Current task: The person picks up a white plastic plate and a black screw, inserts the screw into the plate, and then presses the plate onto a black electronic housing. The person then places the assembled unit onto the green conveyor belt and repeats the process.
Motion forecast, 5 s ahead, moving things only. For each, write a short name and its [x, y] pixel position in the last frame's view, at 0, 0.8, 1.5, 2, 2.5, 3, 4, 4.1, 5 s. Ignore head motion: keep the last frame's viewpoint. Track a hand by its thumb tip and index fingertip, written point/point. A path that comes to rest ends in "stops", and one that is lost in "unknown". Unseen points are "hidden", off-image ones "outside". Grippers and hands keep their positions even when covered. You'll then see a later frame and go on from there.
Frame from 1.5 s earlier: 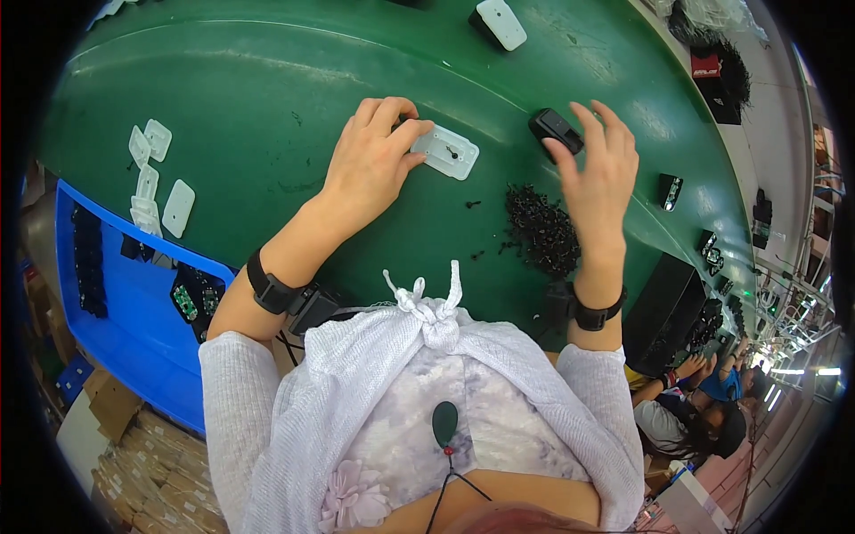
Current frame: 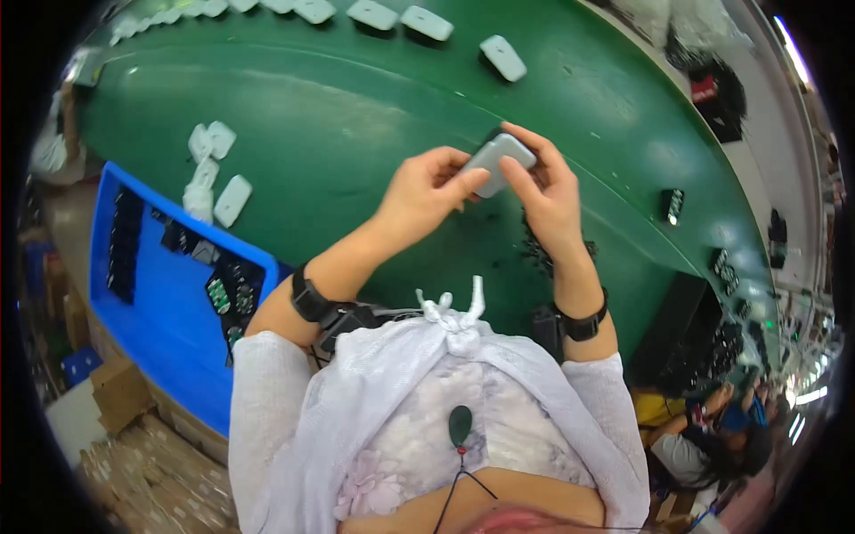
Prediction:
white plastic plate: [497, 163] [588, 104] [569, 84] [556, 73] stops
black electronic housing: [497, 144] [578, 89] [559, 89] [544, 81] stops
white plastic plate: [200, 142] [200, 142] [218, 123] [180, 120] [170, 297] [187, 309] [209, 231] [244, 191] [513, 182]
small black screw: [189, 156] [189, 156] [189, 156] [189, 156] [189, 156] [189, 156] [220, 133] [274, 151] [500, 195]
left hand: [487, 172]/[482, 169] [210, 137]/[186, 155] [217, 135]/[205, 128] [203, 124]/[194, 116] [185, 307]/[170, 288] [200, 319]/[189, 299] [235, 233]/[234, 220] [275, 200]/[273, 182] [486, 201]/[490, 191]
right hand: [509, 162]/[511, 129] [590, 90]/[594, 75] [568, 77]/[565, 68] [314, 39]/[316, 35] [203, 152]/[199, 149] [201, 142]/[197, 132] [235, 120]/[241, 122] [294, 142]/[298, 140] [511, 204]/[523, 199]

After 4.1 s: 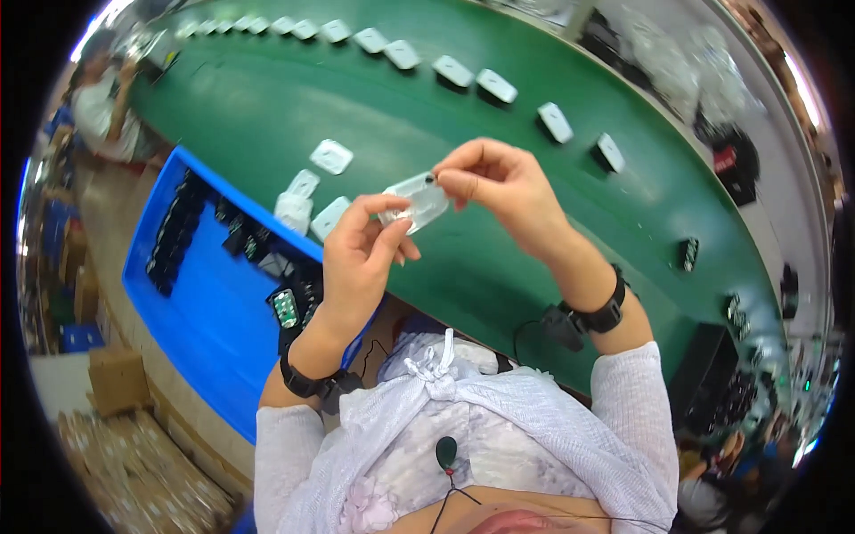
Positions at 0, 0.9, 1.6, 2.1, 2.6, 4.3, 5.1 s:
white plastic plate: [414, 203] [577, 239] [580, 241] [553, 239] [541, 210] hidden [572, 199]
small black screw: [430, 179] [578, 247] [576, 244] [553, 234] [548, 208] hidden hidden
black electronic housing: [689, 254] [689, 254] [689, 254] [689, 254] [682, 267] [567, 215] [580, 202]
left hand: [405, 223]/[406, 207] [565, 252]/[567, 244] [569, 246]/[569, 246] [539, 220]/[545, 219] [540, 218]/[547, 180] [528, 217]/[555, 199] [562, 204]/[559, 205]
right hand: [446, 176]/[444, 176] [584, 255]/[593, 251] [585, 248]/[601, 234] [612, 240]/[622, 228] [683, 266]/[696, 256] [569, 232]/[567, 205] [581, 203]/[583, 174]

